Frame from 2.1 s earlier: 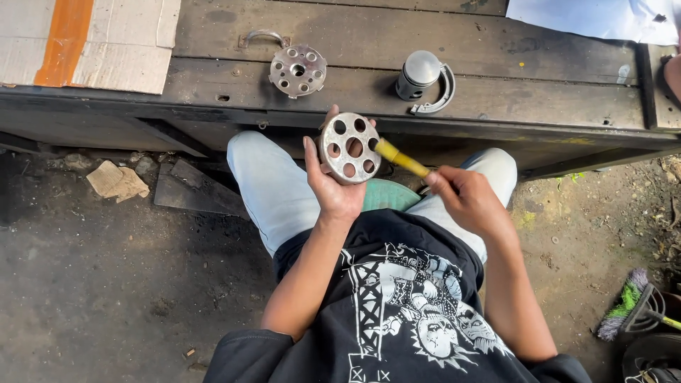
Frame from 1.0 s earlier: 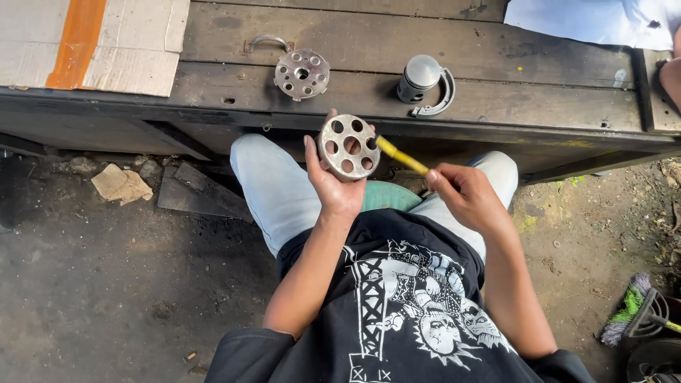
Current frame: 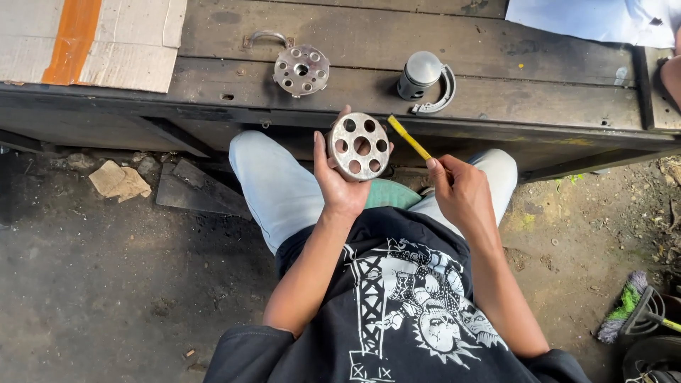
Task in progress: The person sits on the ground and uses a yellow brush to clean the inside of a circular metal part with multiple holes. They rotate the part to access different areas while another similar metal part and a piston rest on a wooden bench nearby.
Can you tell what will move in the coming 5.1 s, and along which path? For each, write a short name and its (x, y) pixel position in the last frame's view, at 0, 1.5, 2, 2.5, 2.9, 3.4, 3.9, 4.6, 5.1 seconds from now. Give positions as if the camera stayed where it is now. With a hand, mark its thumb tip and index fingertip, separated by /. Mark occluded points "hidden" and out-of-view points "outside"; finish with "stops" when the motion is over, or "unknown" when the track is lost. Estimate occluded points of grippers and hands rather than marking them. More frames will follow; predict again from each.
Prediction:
round metal clutch housing with large holes: (359, 146) (370, 152) (372, 151) (370, 153) (371, 153) stops
yellow-handled brush: (413, 143) (402, 148) (401, 144) (403, 148) (412, 147) (391, 170) (395, 158) (399, 167) (401, 162)
left hand: (315, 133)/(343, 110) (330, 136)/(357, 114) (330, 133)/(358, 111) (331, 135)/(357, 114) (331, 134)/(359, 112) (333, 135)/(363, 114) (338, 135)/(367, 115) (347, 133)/(375, 114) (333, 132)/(370, 114)
right hand: (432, 162)/(431, 184) (417, 164)/(417, 187) (420, 161)/(419, 183) (421, 166)/(423, 184) (430, 166)/(430, 183) (414, 179)/(422, 206) (415, 175)/(420, 195) (420, 179)/(423, 199) (423, 178)/(425, 196)

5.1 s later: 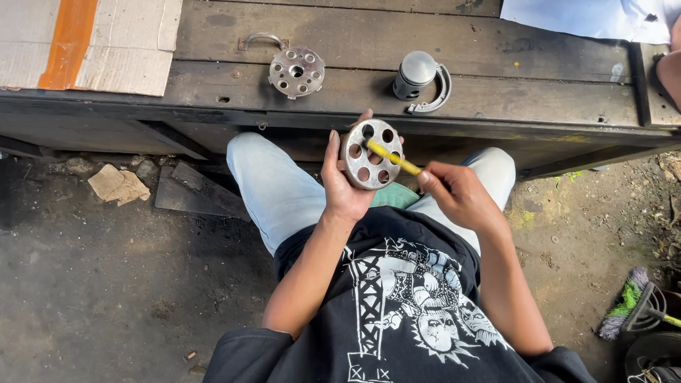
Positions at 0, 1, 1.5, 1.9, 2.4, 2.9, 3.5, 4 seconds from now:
round metal clutch housing with large holes: (372, 154) (370, 153) (371, 154) (368, 153) (350, 146) stops
yellow-handled brush: (398, 161) (389, 161) (395, 174) (394, 183) (400, 180) (398, 175) (409, 166) (403, 181)
left hand: (330, 132)/(366, 113) (331, 132)/(362, 111) (332, 133)/(361, 112) (326, 136)/(355, 112) (303, 137)/(329, 108) (297, 138)/(320, 107) (298, 141)/(322, 109) (296, 139)/(326, 107)
right hand: (420, 177)/(423, 195) (412, 174)/(418, 199) (419, 186)/(425, 205) (418, 188)/(432, 211) (424, 185)/(436, 206) (420, 182)/(430, 203) (431, 178)/(436, 198) (425, 186)/(435, 206)

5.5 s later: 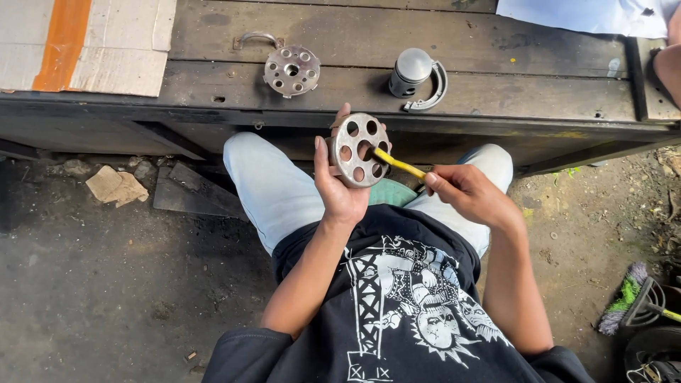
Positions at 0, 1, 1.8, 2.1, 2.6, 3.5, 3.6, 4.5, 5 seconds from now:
round metal clutch housing with large holes: (360, 150) (362, 151) (375, 161) (385, 165) (380, 163) (373, 157) (379, 160) stops
yellow-handled brush: (404, 167) (410, 154) (428, 167) (427, 169) (433, 169) (408, 151) (408, 138) (404, 148) (407, 142)
left hand: (314, 138)/(342, 108) (314, 141)/(344, 108) (341, 129)/(377, 119) (358, 130)/(394, 122) (351, 128)/(387, 120) (343, 147)/(357, 114) (352, 149)/(367, 115) (349, 150)/(364, 117) (357, 148)/(369, 115)
right hand: (426, 175)/(437, 201) (431, 168)/(436, 190) (452, 175)/(455, 192) (452, 178)/(453, 194) (458, 178)/(459, 194) (429, 160)/(436, 191) (424, 156)/(424, 188) (417, 165)/(426, 199) (419, 160)/(424, 194)

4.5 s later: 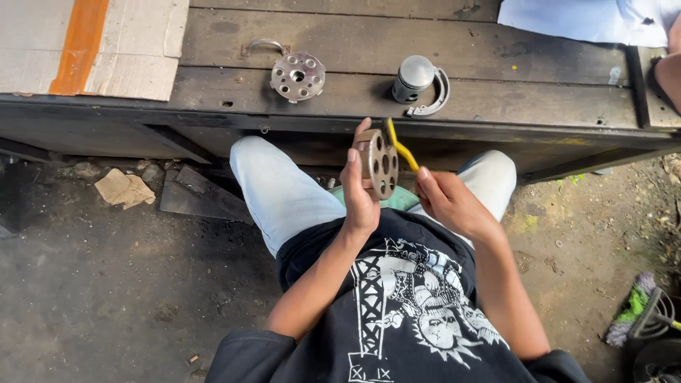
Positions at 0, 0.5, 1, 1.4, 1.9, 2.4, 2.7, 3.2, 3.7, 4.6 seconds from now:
round metal clutch housing with large holes: (378, 164) (381, 163) (383, 164) (366, 156) (355, 151) (352, 150) (349, 150) (348, 151) (352, 153) (342, 146)
yellow-handled brush: (404, 152) (408, 147) (399, 156) (388, 172) (377, 171) (386, 184) (386, 187) (386, 168) (394, 164) (395, 176)
left hand: (351, 154)/(365, 122) (358, 152)/(370, 121) (352, 147)/(373, 120) (327, 141)/(352, 114) (308, 140)/(336, 111) (306, 140)/(334, 111) (304, 142)/(328, 113) (302, 145)/(326, 115) (306, 146)/(332, 116) (294, 137)/(323, 110)
right hand: (417, 169)/(426, 203) (419, 164)/(424, 198) (415, 173)/(425, 209) (409, 188)/(426, 215) (398, 183)/(414, 210) (413, 191)/(433, 216) (409, 193)/(432, 218) (406, 183)/(422, 209) (409, 181)/(427, 207) (415, 184)/(438, 213)

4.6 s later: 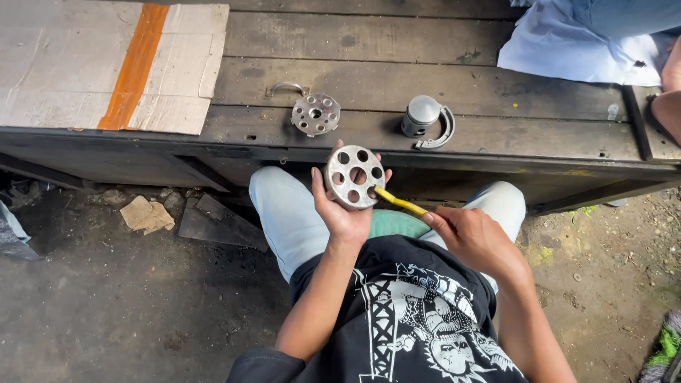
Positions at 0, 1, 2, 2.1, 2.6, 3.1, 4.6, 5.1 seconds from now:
round metal clutch housing with large holes: (354, 177) (365, 180) (373, 184) (363, 179) (362, 180) (366, 180) (355, 177) (350, 173)
yellow-handled brush: (404, 204) (412, 205) (412, 196) (418, 208) (410, 205) (406, 196) (404, 203) (435, 189)
left hand: (312, 168)/(338, 144) (323, 167)/(351, 144) (330, 171)/(360, 148) (322, 168)/(350, 144) (319, 169)/(346, 145) (322, 168)/(349, 143) (311, 168)/(339, 143) (302, 165)/(330, 136)
right hand: (423, 211)/(446, 239) (435, 215)/(457, 243) (428, 209)/(446, 238) (441, 215)/(461, 244) (428, 216)/(449, 244) (422, 211)/(438, 238) (422, 212)/(442, 239) (453, 203)/(474, 231)

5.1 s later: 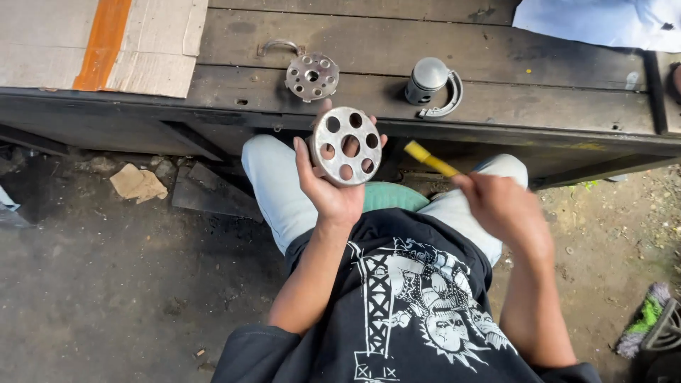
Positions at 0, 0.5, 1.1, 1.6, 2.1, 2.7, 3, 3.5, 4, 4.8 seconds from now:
round metal clutch housing with large holes: (346, 146) (363, 153) (370, 158) (377, 163) (380, 164) (382, 163) (388, 167) (385, 164) (380, 162) (387, 166)
yellow-handled brush: (436, 164) (426, 153) (417, 161) (414, 168) (416, 170) (408, 150) (407, 148) (409, 153) (408, 160) (411, 150)
left hand: (294, 137)/(325, 104) (329, 135)/(354, 112) (334, 132)/(369, 117) (344, 131)/(384, 123) (349, 132)/(388, 126) (348, 145)/(373, 121) (358, 155)/(374, 126) (358, 154)/(373, 123) (358, 152)/(371, 121) (367, 155)/(381, 124)
right hand: (454, 178)/(474, 207) (447, 172)/(447, 195) (436, 173)/(442, 199) (432, 175)/(443, 195) (438, 179)/(449, 197) (424, 162)/(427, 199) (421, 161)/(422, 198) (426, 164)/(428, 202) (424, 168)/(433, 205) (425, 161)/(427, 200)

